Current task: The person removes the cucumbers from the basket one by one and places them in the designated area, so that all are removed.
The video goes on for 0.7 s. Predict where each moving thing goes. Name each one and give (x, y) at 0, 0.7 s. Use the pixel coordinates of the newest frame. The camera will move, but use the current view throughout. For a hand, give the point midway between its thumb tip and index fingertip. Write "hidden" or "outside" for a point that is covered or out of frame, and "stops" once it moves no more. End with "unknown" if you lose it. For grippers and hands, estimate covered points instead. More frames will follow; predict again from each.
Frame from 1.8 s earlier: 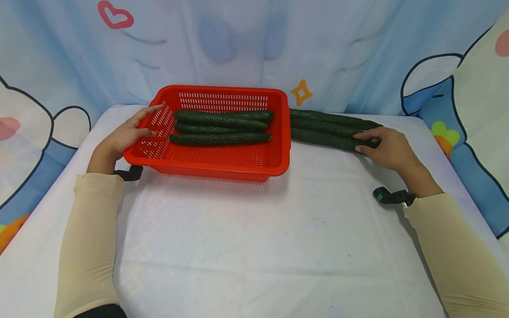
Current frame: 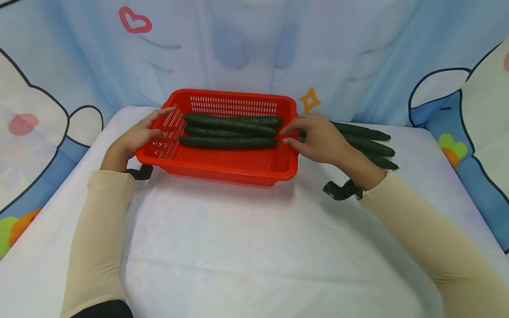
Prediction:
right hand: (298, 139) (275, 132)

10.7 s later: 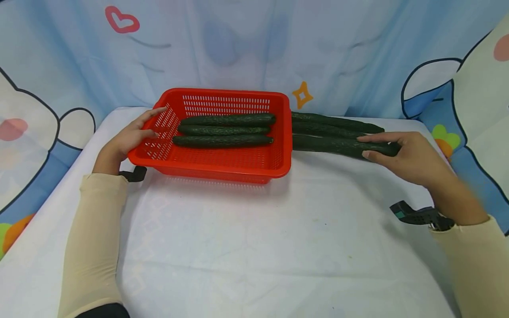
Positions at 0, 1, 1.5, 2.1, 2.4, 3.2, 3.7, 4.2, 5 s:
dark green cucumber: (338, 146) (330, 154) (331, 153) (331, 153) (331, 153) (320, 154) stops
right hand: (372, 148) (363, 158) (364, 156) (367, 156) (367, 155) (349, 154) (315, 142) (280, 127) (273, 119)

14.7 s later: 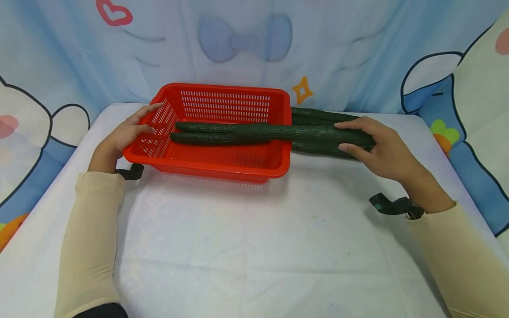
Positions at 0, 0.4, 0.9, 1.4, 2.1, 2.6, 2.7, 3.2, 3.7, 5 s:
dark green cucumber: (303, 133) (325, 126) (353, 122) (376, 120) (349, 143) (345, 147) (343, 150) (339, 154) (337, 158) (335, 159)
right hand: (350, 138) (373, 131) (401, 124) (424, 123) (382, 144) (378, 150) (378, 153) (376, 158) (373, 163) (371, 164)

